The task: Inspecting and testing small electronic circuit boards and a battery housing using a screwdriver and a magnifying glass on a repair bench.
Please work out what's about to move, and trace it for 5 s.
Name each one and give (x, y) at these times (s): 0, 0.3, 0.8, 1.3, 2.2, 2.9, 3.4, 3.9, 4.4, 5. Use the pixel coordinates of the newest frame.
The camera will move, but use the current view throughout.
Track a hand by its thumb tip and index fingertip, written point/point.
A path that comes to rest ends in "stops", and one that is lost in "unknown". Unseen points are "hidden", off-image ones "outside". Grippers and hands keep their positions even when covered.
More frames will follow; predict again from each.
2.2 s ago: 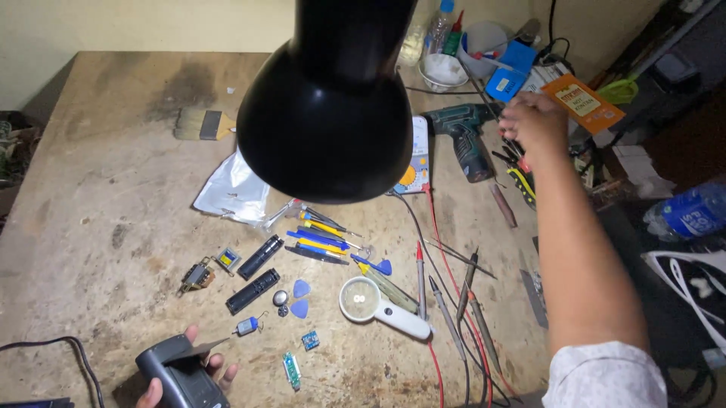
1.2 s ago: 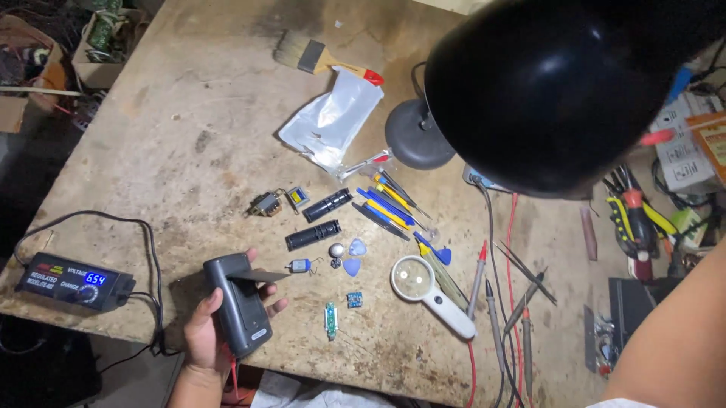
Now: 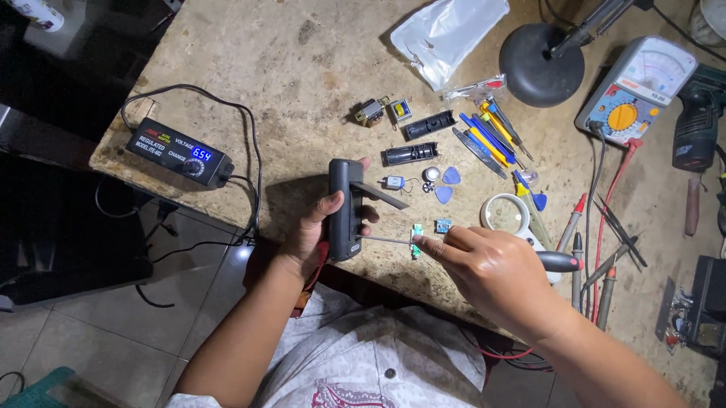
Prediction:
black handheld digital multimeter: (345, 210) (344, 209) (346, 211) (336, 202) (341, 206) (340, 204) (333, 202) (332, 200) (326, 199) (331, 205)
long screwdriver with red and black handle: (472, 250) (467, 251) (468, 252) (461, 245) (473, 233) (473, 228) (464, 237) (456, 248) (470, 254) (457, 266)
black rectangular battery cover: (355, 219) (354, 219) (356, 219) (346, 208) (351, 211) (350, 209) (343, 206) (343, 206) (336, 203) (344, 208)
left hand: (341, 195)/(368, 164) (339, 185)/(371, 183) (346, 193)/(370, 179) (331, 179)/(363, 169) (335, 184)/(362, 179) (333, 187)/(359, 179) (324, 176)/(355, 173) (316, 176)/(352, 160) (309, 175)/(343, 157) (324, 186)/(343, 169)
right hand: (440, 255)/(419, 239) (444, 254)/(422, 245) (445, 256)/(420, 244) (421, 252)/(411, 239) (424, 243)/(420, 242) (409, 240)/(410, 237) (401, 245)/(395, 244) (412, 241)/(397, 239) (427, 237)/(414, 238) (418, 240)/(407, 231)

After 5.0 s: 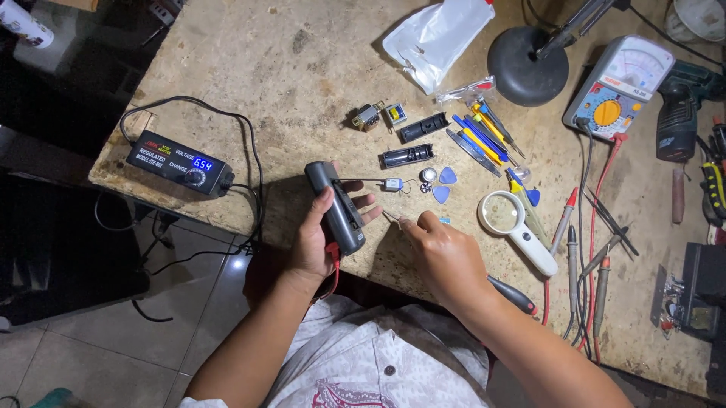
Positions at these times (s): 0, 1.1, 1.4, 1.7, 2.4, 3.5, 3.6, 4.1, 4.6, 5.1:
black handheld digital multimeter: (335, 207) (346, 216) (353, 222) (361, 225) (365, 220) (305, 213) (303, 213) (306, 213) (307, 214) (326, 220)
long screwdriver with red and black handle: (459, 262) (437, 266) (434, 262) (427, 264) (429, 254) (432, 163) (397, 115) (323, 69) (315, 75) (322, 76)
black rectangular battery cover: (347, 210) (362, 220) (366, 222) (377, 228) (383, 224) (367, 150) (338, 116) (273, 108) stops
blue and white AAA battery: hidden hidden hidden hidden hidden (317, 210) (313, 211) (314, 212) (314, 213) (334, 220)
blue and white AAA battery: hidden hidden hidden hidden hidden (309, 212) (305, 213) (307, 213) (307, 214) (326, 221)
left hand: (327, 189)/(344, 173) (335, 188)/(364, 183) (347, 204)/(368, 187) (367, 214)/(365, 167) (380, 204)/(376, 187) (287, 197)/(320, 162) (282, 198)/(319, 161) (273, 184)/(329, 168) (271, 183)/(332, 171) (291, 176)/(352, 180)
right hand: (419, 238)/(408, 231) (359, 252)/(373, 202) (372, 249)/(371, 221) (375, 259)/(373, 212) (372, 237)/(365, 211) (377, 163)/(389, 160) (347, 126)/(355, 112) (288, 99)/(286, 90) (306, 85)/(303, 73) (350, 227)/(345, 224)

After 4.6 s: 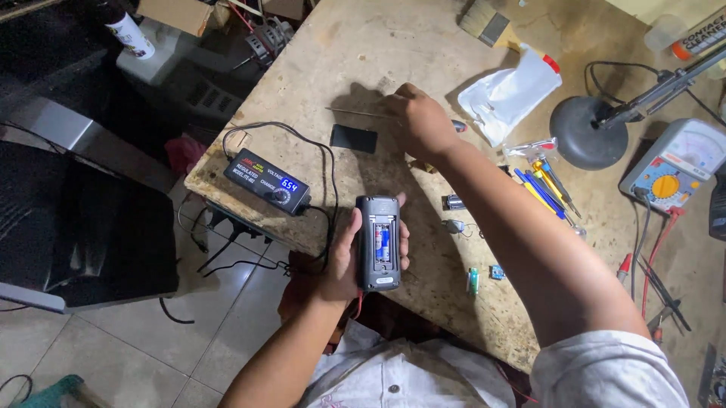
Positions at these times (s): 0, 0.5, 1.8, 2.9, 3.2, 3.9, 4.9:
black handheld digital multimeter: (379, 243) (406, 251) (421, 264) (413, 250) (421, 256) (443, 289) (412, 268)
blue and white AAA battery: (386, 243) (414, 253) (422, 266) (431, 257) (448, 285) hidden hidden
blue and white AAA battery: (379, 243) (407, 252) (425, 268) (417, 253) (428, 267) (451, 297) (604, 332)
left hand: (355, 210)/(405, 205) (385, 208)/(432, 217) (426, 226)/(450, 219) (401, 213)/(437, 216) (431, 237)/(421, 203) (449, 263)/(437, 218) (404, 223)/(442, 224)
right hand: (387, 124)/(385, 113) (426, 261)/(420, 258) (427, 254)/(432, 259) (439, 256)/(440, 238) (441, 258)/(422, 258) (438, 291)/(428, 289) (629, 319)/(613, 326)

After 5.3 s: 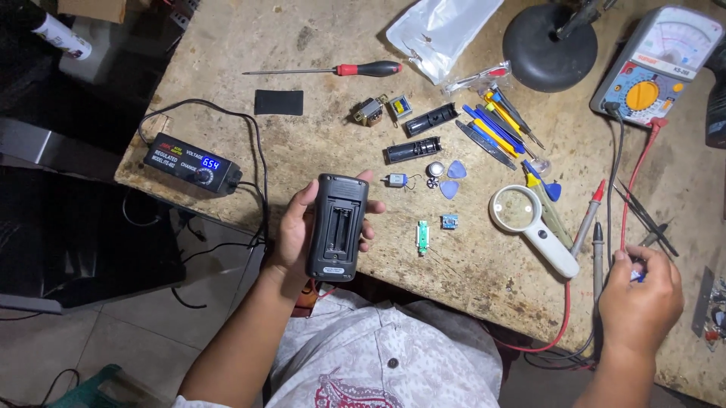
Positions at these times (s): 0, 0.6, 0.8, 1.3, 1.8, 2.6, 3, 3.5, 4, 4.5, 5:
black handheld digital multimeter: (338, 228) (348, 231) (342, 223) (339, 230) (361, 220) (398, 222) (395, 226) (402, 237) (403, 252) (400, 262) (412, 266)
blue and white AAA battery: (638, 275) (628, 260) (606, 259) (552, 258) (501, 256) stops
left hand: (313, 182)/(372, 176) (331, 188)/(377, 177) (321, 182)/(364, 169) (311, 205)/(367, 181) (339, 174)/(392, 178) (372, 177)/(421, 190) (367, 182)/(412, 192) (380, 195)/(423, 172) (388, 234)/(417, 191) (380, 251)/(423, 205) (402, 304)/(410, 217)
right hand: (627, 257)/(631, 253) (613, 235)/(612, 227) (519, 224)/(523, 205) (488, 235)/(489, 221) (480, 240)/(492, 230) (488, 257)/(500, 243) (489, 257)/(500, 245) (453, 289)/(459, 266) (411, 294)/(404, 271) (405, 300)/(406, 274) (446, 277)/(435, 257)

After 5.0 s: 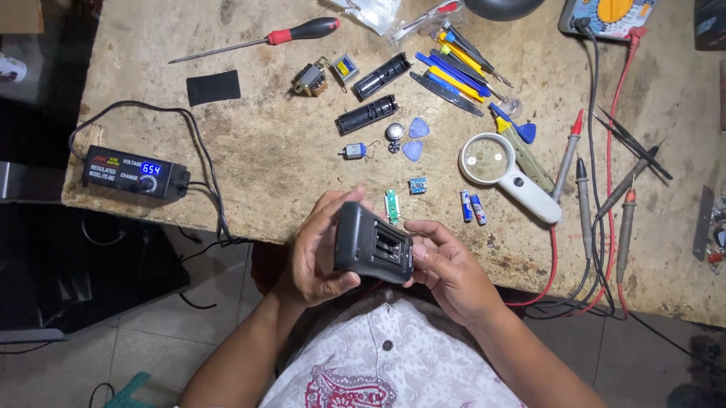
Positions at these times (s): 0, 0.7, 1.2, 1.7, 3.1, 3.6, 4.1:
black handheld digital multimeter: (374, 244) (351, 235) (351, 232) (350, 235) (307, 199) stops
left hand: (356, 289)/(360, 193) (307, 203)/(346, 177) (306, 202)/(345, 181) (307, 202)/(348, 178) (262, 162)/(314, 133) stops
right hand: (416, 247)/(405, 228) (393, 298)/(393, 254) (391, 294)/(392, 250) (392, 302)/(391, 255) (377, 254)/(379, 248) stops

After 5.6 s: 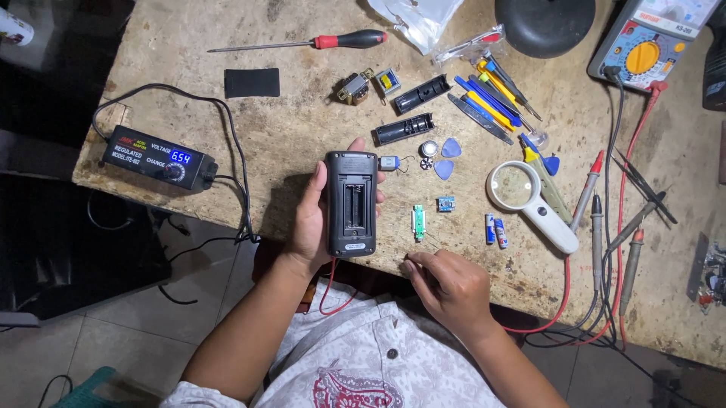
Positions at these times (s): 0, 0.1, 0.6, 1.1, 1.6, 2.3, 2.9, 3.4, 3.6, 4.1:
right hand: (405, 265)/(411, 260) (404, 266)/(410, 258) (403, 266)/(409, 261) (413, 263)/(415, 260) (421, 258)/(420, 250) (421, 256)/(423, 244) (421, 256)/(424, 245) (417, 256)/(419, 243) (416, 257)/(417, 244) (418, 253)/(423, 242)

